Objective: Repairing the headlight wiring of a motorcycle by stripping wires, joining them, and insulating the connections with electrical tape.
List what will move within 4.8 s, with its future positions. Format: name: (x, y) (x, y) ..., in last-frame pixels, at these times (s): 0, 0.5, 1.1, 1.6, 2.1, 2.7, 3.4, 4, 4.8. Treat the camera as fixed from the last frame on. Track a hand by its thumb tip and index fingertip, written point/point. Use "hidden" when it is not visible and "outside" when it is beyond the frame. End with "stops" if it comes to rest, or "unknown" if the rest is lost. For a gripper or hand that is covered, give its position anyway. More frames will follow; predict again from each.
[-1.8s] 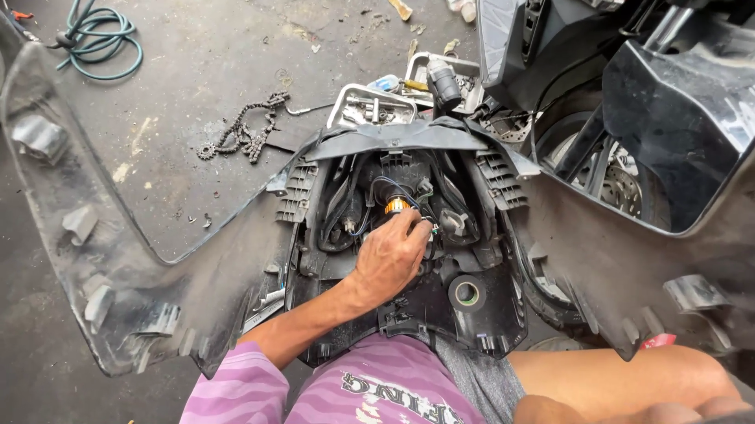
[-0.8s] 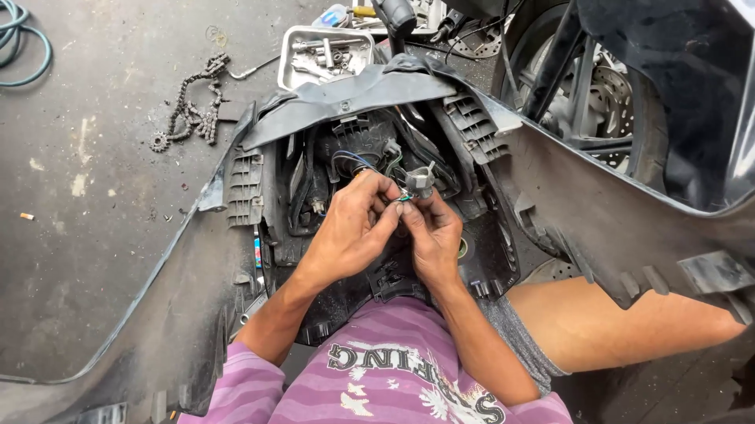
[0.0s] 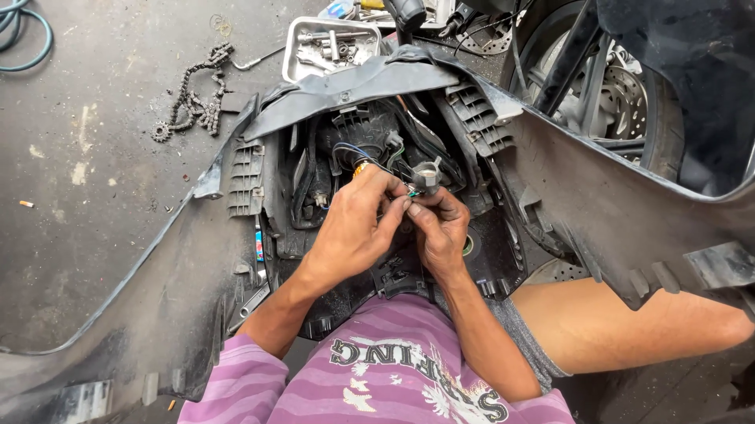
grey bulb socket with wires: (426, 178) (432, 173) (445, 180) (446, 175) (454, 185) (454, 179) (454, 178) (451, 181) (461, 178)
left hand: (403, 198)/(404, 196) (409, 197)/(411, 195) (410, 199)/(421, 194) (411, 206)/(426, 188) (415, 217)/(440, 186) (415, 196)/(422, 158) (419, 194)/(424, 187) (420, 198)/(420, 195) (423, 200)/(431, 200)
right hand: (411, 206)/(415, 205) (408, 201)/(409, 208) (428, 232)/(419, 205) (434, 236)/(421, 197) (447, 216)/(420, 192) (435, 205)/(429, 204) (434, 203)/(432, 213) (436, 204)/(421, 199) (444, 196)/(446, 225)

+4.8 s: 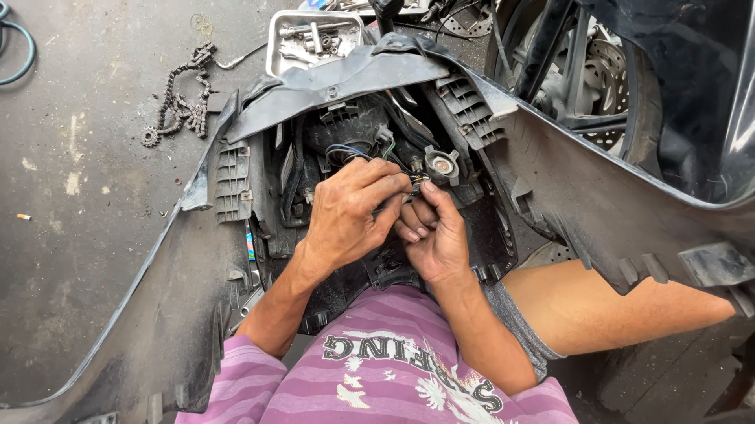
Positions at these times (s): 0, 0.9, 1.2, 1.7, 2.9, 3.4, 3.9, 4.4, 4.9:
grey bulb socket with wires: (441, 166) (432, 170) (427, 163) (427, 168) (418, 163) (422, 152) (420, 151) (429, 147) (432, 164)
left hand: (402, 190)/(411, 190) (406, 189)/(400, 189) (399, 185)/(398, 189) (396, 194)/(396, 198) (393, 191)/(395, 182) (397, 181)/(401, 177) (397, 201)/(403, 170) (395, 209)/(405, 157) (393, 207)/(405, 162)
right hand: (427, 185)/(431, 214) (420, 201)/(411, 206) (411, 191)/(405, 194) (409, 182)/(404, 188) (399, 188)/(395, 174) (406, 196)/(403, 178) (417, 210)/(407, 177) (428, 191)/(411, 165) (411, 184)/(410, 177)

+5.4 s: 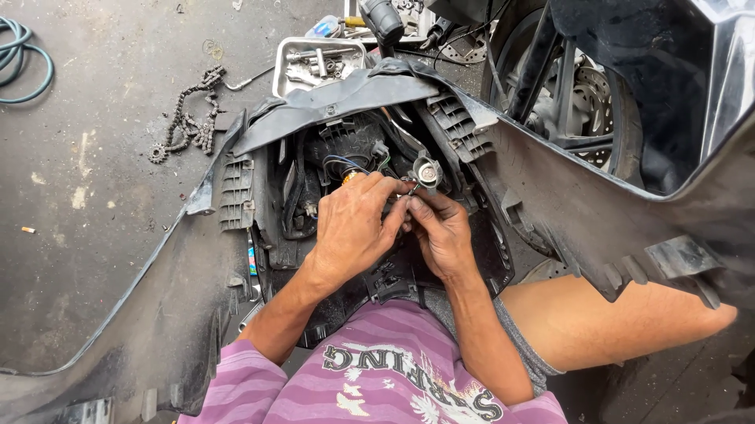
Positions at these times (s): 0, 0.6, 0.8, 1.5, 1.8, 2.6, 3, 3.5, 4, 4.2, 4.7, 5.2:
grey bulb socket with wires: (427, 173) (426, 182) (429, 179) (421, 167) (418, 160) (438, 183) (434, 171) (434, 170) (430, 159) (431, 157) (443, 201) (426, 233)
left hand: (403, 200)/(405, 193) (406, 199)/(398, 196) (406, 196)/(405, 193) (400, 197)/(402, 188) (402, 208)/(406, 179) (404, 206)/(417, 178) (399, 198)/(409, 171) (398, 202)/(412, 174) (399, 208)/(413, 173) (400, 201)/(415, 175) (408, 197)/(406, 200) (399, 208)/(397, 195)
right hand: (412, 200)/(407, 188) (414, 194)/(409, 197) (414, 195)/(408, 197) (418, 209)/(408, 196) (422, 211)/(404, 191) (414, 199)/(418, 206) (419, 198)/(406, 186) (415, 192)/(409, 191) (422, 197)/(412, 188) (423, 186)/(415, 184) (444, 228)/(434, 217) (414, 228)/(425, 229)

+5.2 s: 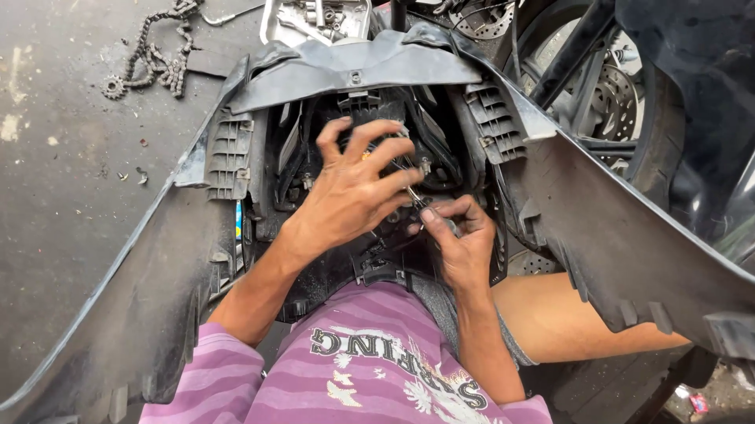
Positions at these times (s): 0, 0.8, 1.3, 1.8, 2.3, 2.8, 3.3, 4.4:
grey bulb socket with wires: (434, 221) (402, 240) (385, 242) (387, 241) (389, 233) (388, 237) (391, 252) (384, 251)
roll of black electrical tape: hidden hidden (442, 236) (437, 210) (416, 194) (418, 199) (363, 205) (374, 206)
left hand: (411, 192)/(413, 178) (409, 205)/(424, 211) (395, 205)/(411, 209) (392, 205)/(409, 190) (394, 211)/(381, 188) (392, 211)/(396, 190) (393, 227)/(397, 207) (387, 227)/(387, 221)
right hand: (419, 214)/(431, 215) (401, 253)/(409, 228) (439, 255)/(440, 239) (450, 217)/(442, 208) (418, 200)/(419, 190) (420, 205)/(421, 196) (399, 203)/(388, 196) (409, 207)/(406, 226)

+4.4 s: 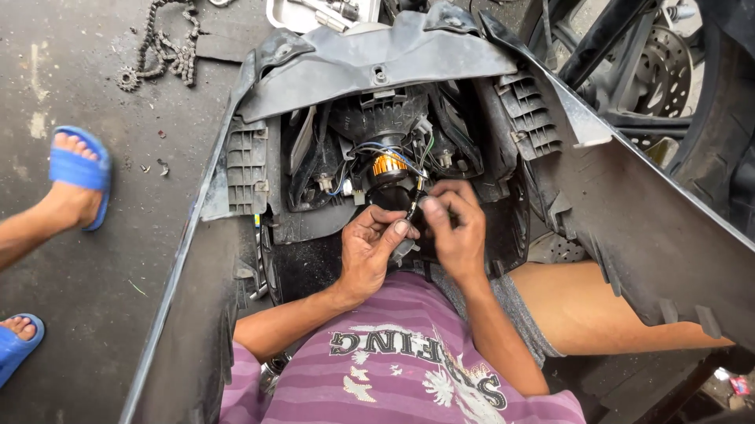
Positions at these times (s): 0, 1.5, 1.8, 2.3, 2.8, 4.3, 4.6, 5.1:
grey bulb socket with wires: (402, 247) hidden (398, 230) (404, 238) (411, 246) (413, 256) stops
roll of black electrical tape: (390, 200) hidden hidden (388, 208) (436, 210) (438, 232) (448, 236) (390, 213)
left hand: (405, 223)/(405, 216) (408, 197)/(410, 203) (406, 205)/(412, 217) (404, 227)/(393, 217) (415, 224)/(422, 226) (412, 239)/(420, 244) (409, 238)/(416, 251) (408, 248)/(420, 257)
right hand: (427, 202)/(424, 220) (419, 194)/(417, 188) (415, 197)/(406, 186) (450, 180)/(404, 177) (445, 237)/(440, 207) (439, 242)/(433, 212) (419, 228)/(428, 221) (422, 233)/(415, 218)

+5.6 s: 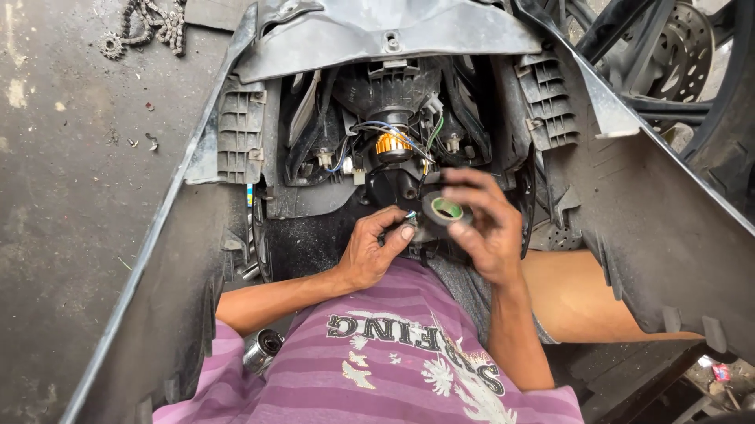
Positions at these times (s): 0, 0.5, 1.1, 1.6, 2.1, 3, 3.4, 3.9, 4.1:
grey bulb socket with wires: (418, 233) (420, 233) (414, 222) hidden hidden (431, 219) (433, 225) (447, 214) (454, 210)
roll of black electrical tape: (445, 210) (394, 182) (434, 211) (449, 216) (464, 220) (388, 187) (401, 200) (397, 193) (399, 200)
left hand: (409, 226)/(413, 233) (405, 231)/(411, 242) (413, 222)/(428, 198) unknown
right hand: (452, 228)/(443, 194) (427, 210)/(424, 203) (451, 218)/(429, 155) (465, 233)/(440, 207) (464, 211)/(468, 201) (415, 222)/(419, 191) (421, 216)/(417, 191) (426, 232)/(415, 190) (441, 223)/(421, 191)

